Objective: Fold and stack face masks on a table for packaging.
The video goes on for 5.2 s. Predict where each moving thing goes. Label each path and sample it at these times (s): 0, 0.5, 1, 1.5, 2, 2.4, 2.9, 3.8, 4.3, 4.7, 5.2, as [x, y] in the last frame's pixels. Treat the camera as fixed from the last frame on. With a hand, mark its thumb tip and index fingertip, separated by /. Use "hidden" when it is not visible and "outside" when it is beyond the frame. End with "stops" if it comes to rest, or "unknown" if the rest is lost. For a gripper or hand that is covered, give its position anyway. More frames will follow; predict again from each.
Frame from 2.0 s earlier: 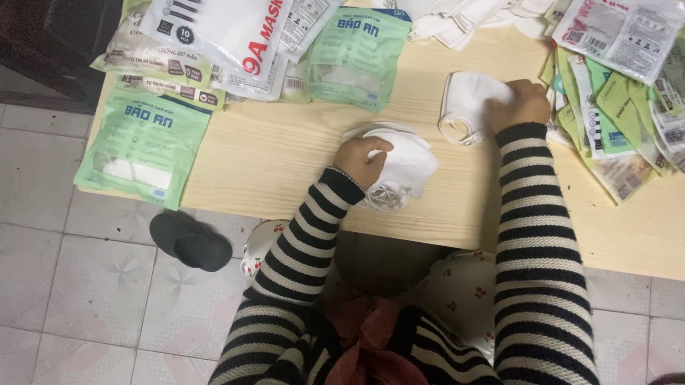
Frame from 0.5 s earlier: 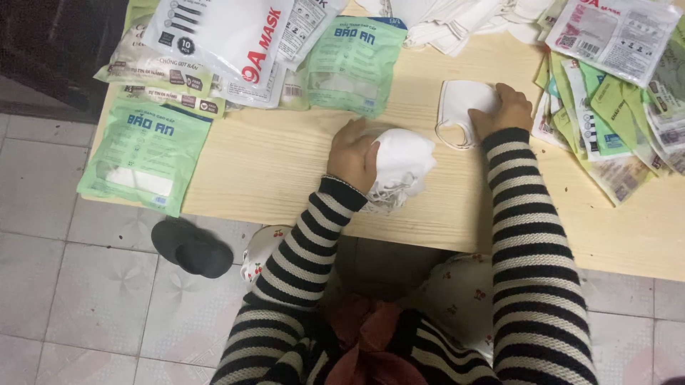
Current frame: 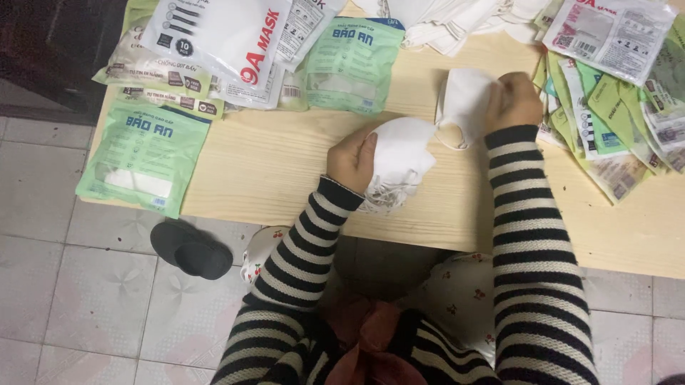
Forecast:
stack of white face masks: [398, 160] [381, 171] [387, 176] [389, 163] [392, 165] [385, 174] [379, 180] [467, 114] [466, 105] stops
white folded face mask: [469, 102] [422, 148] [410, 155] [404, 151] [398, 154] hidden hidden hidden hidden hidden hidden
white folded face mask: hidden [464, 95] [464, 95] [462, 106] [468, 102] [417, 137] [350, 117] [386, 143] stops
left hand: [379, 133]/[384, 127] [370, 126]/[385, 126] [376, 133]/[388, 137] [367, 127]/[377, 128] [369, 145]/[368, 112] [366, 123]/[381, 136] [318, 115]/[321, 94] [360, 123]/[370, 122] [362, 127]/[375, 125] stops
right hand: [496, 86]/[496, 86] [431, 121]/[437, 116] [416, 124]/[420, 123] [461, 113]/[489, 87] [478, 99]/[486, 94] [423, 135]/[424, 120] [384, 142]/[397, 112] [465, 120]/[497, 77] [490, 98]/[498, 76] [485, 104]/[509, 71] [485, 104]/[499, 91]

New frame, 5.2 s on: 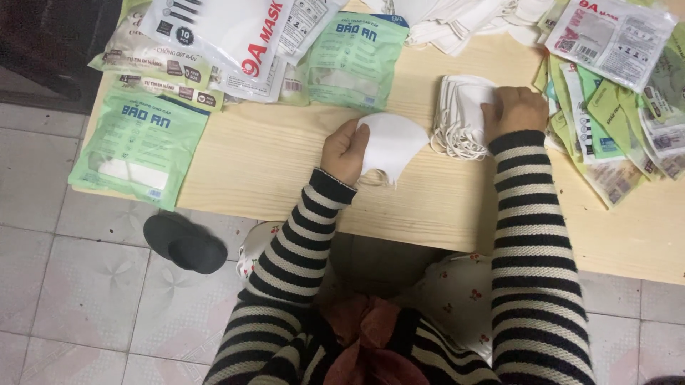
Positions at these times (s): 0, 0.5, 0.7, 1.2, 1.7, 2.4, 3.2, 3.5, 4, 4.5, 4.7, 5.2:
white folded face mask: [391, 143] [385, 142] [375, 145] hidden hidden hidden hidden hidden hidden hidden hidden hidden
white folded face mask: hidden [457, 122] [421, 148] [405, 157] [402, 151] [387, 141] hidden hidden hidden hidden hidden hidden
white folded face mask: hidden hidden hidden hidden hidden [447, 127] [401, 154] [399, 151] [397, 150] [386, 144] hidden hidden
white folded face mask: hidden hidden hidden hidden hidden hidden hidden hidden hidden [446, 133] [417, 151] [406, 162]
bundle of white face masks: hidden hidden hidden [397, 159] [399, 154] [384, 145] [395, 156] [396, 154] [394, 153] [384, 148] [378, 150] [397, 161]
left hand: [363, 123]/[376, 120] [363, 127]/[376, 124] [369, 124]/[380, 120] [380, 132]/[391, 136] [374, 132]/[386, 125] [365, 125]/[376, 122] [374, 127]/[382, 124] [374, 126]/[382, 126] [371, 126]/[380, 127] [368, 125]/[378, 120] [368, 124]/[377, 117] [385, 135]/[391, 126]
right hand: [485, 106]/[499, 94] [470, 106]/[475, 102] [426, 129]/[430, 122] [408, 135]/[412, 133] [470, 112]/[507, 77] [454, 114]/[468, 101] [407, 125]/[413, 119] [477, 110]/[499, 88] [482, 110]/[500, 90] [452, 110]/[463, 101] [418, 136]/[428, 129] [402, 146]/[409, 137]

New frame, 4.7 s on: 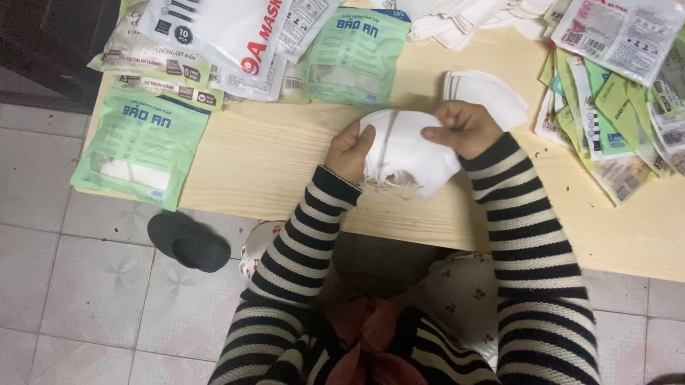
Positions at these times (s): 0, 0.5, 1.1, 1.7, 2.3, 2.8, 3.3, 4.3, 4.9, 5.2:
white folded face mask: [421, 149] [409, 160] [402, 155] [404, 156] [402, 150] [387, 142] [384, 137] hidden hidden hidden
white folded face mask: hidden hidden hidden hidden [483, 98] [477, 113] [473, 109] [410, 152] stops
bundle of white face masks: [381, 148] [400, 159] [399, 156] [400, 157] [399, 152] [384, 144] [382, 139] [401, 147] stops
left hand: [371, 122]/[379, 114] [387, 133]/[394, 123] [386, 139]/[393, 128] [394, 145]/[396, 124] [386, 139]/[393, 123] [370, 130]/[376, 114] [367, 123]/[372, 113] [380, 129]/[381, 113] stops
right hand: [422, 134]/[431, 126] [405, 144]/[412, 134] [482, 108]/[511, 81] [477, 110]/[509, 87] [501, 88]/[518, 85] [494, 102]/[502, 87] [499, 85]/[509, 79] [479, 110]/[501, 90] [486, 105]/[500, 96] [497, 84]/[514, 91]

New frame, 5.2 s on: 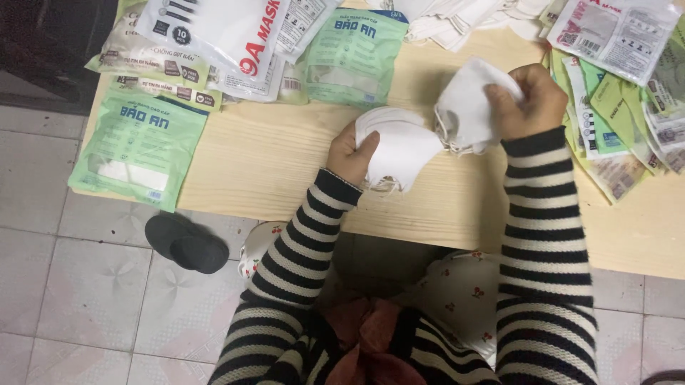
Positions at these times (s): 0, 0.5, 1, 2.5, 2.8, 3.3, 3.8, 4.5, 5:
white folded face mask: [476, 103] [408, 156] [413, 156] [408, 152] [399, 149] hidden hidden hidden hidden
white folded face mask: hidden hidden hidden [473, 110] [476, 122] [416, 147] [391, 127] [375, 110] hidden
white folded face mask: hidden hidden hidden hidden hidden [424, 197] [424, 179] [405, 156] [415, 180]
bundle of white face masks: [396, 147] [397, 151] [403, 150] [399, 148] [392, 145] [393, 148] [381, 130] [364, 113] [394, 150]
left hand: [376, 133]/[379, 114] [376, 127]/[380, 115] [382, 132]/[383, 123] [379, 134]/[382, 117] [373, 132]/[375, 115] [373, 125]/[377, 114] [359, 121]/[354, 106] [338, 109]/[333, 94] [391, 137]/[394, 126]
right hand: [493, 84]/[510, 91] [406, 143]/[415, 136] [484, 97]/[496, 84] [509, 90]/[513, 92] [497, 96]/[507, 95] [424, 128]/[432, 121] [425, 131]/[442, 119] [396, 174]/[401, 163] [416, 162]/[411, 157]

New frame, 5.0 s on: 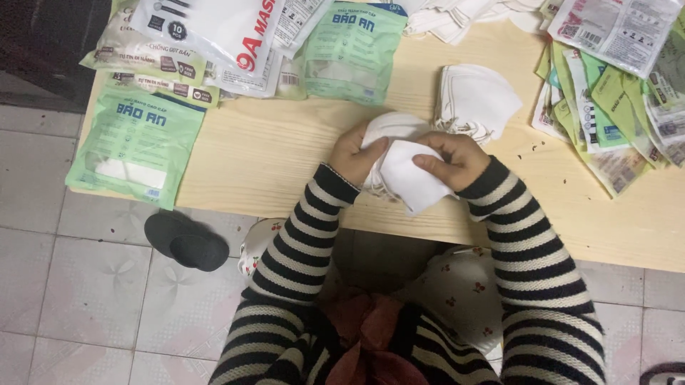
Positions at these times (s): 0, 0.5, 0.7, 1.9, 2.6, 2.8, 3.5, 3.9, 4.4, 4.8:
white folded face mask: [413, 174] [413, 166] [416, 165] [396, 142] hidden hidden hidden hidden hidden hidden
white folded face mask: hidden hidden hidden [468, 109] [400, 147] [383, 134] hidden hidden hidden hidden
bundle of white face masks: [392, 144] [401, 158] [406, 158] [391, 141] [395, 148] [380, 139] [395, 140] [393, 154] [398, 144] [398, 147]
left hand: [388, 132]/[392, 120] [388, 129]/[401, 127] [393, 145]/[393, 123] [379, 129]/[374, 110] [386, 137]/[375, 109] [357, 126]/[327, 89] [364, 109]/[379, 99] [355, 104]/[385, 108] [392, 130]/[390, 114] [395, 144]/[392, 109]
right hand: [414, 157]/[409, 152] [406, 148]/[415, 142] [422, 126]/[430, 124] [467, 109]/[493, 96] [403, 140]/[416, 116] [415, 142]/[402, 111] [383, 164]/[391, 132] [385, 146]/[389, 124] [405, 130]/[413, 111] [402, 156]/[412, 117]

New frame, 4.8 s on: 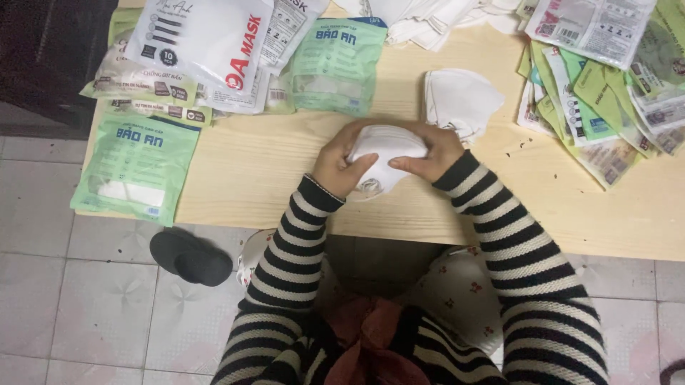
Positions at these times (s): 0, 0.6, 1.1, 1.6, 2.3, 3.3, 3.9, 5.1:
bundle of white face masks: [383, 156] [367, 156] [357, 166] [360, 166] [361, 171] stops
left hand: [379, 153]/[373, 120] [334, 122]/[358, 114] [325, 127]/[339, 134] [316, 141]/[331, 147] [282, 211]/[302, 209] [290, 213]/[311, 211] [336, 131]/[355, 136] [343, 118]/[355, 126]
right hand: [388, 165]/[396, 126] [360, 170]/[370, 156] [383, 171]/[370, 149] [376, 175]/[372, 153] [371, 182]/[368, 168] [368, 188]/[365, 172] [370, 180]/[363, 166] [374, 173]/[363, 164]

